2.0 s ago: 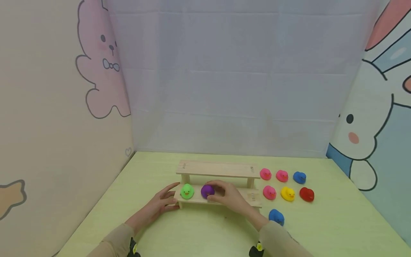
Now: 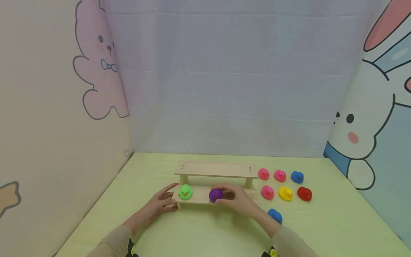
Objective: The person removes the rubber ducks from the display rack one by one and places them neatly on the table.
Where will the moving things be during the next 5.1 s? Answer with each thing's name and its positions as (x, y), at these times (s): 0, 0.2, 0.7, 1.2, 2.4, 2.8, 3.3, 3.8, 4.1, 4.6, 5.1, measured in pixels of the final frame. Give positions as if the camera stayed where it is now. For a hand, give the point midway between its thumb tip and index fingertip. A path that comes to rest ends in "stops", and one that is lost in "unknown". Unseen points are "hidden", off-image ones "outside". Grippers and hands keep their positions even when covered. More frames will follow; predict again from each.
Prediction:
purple rubber duck: (216, 195) (220, 196) (237, 194) (256, 194) (292, 214) (294, 216) stops
right hand: (213, 195) (217, 195) (234, 193) (254, 193) (289, 212) (291, 214) (291, 215) (291, 215) (291, 215) (291, 212) (265, 191)

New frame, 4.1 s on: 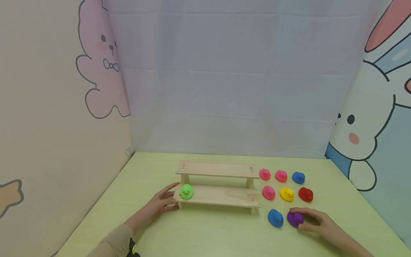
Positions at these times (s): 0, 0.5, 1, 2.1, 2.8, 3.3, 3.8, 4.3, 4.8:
green rubber duck: (186, 191) (186, 191) (186, 191) (186, 191) (186, 192) (186, 192) (186, 192) (190, 193) (207, 192)
right hand: (292, 216) (292, 212) (267, 191) (196, 188) (182, 189) (181, 191) (181, 192) (187, 192) (204, 191)

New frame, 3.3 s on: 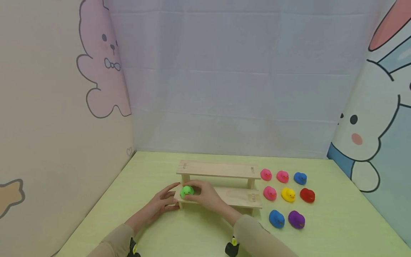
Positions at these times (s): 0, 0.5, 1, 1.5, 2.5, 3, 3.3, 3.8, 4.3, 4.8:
green rubber duck: (187, 192) (187, 192) (190, 193) (208, 192) (259, 191) (288, 192) (304, 198) (316, 209) (319, 214) (317, 219)
right hand: (182, 191) (182, 192) (187, 193) (204, 191) (258, 190) (286, 191) (301, 196) (312, 207) (316, 212) (315, 216)

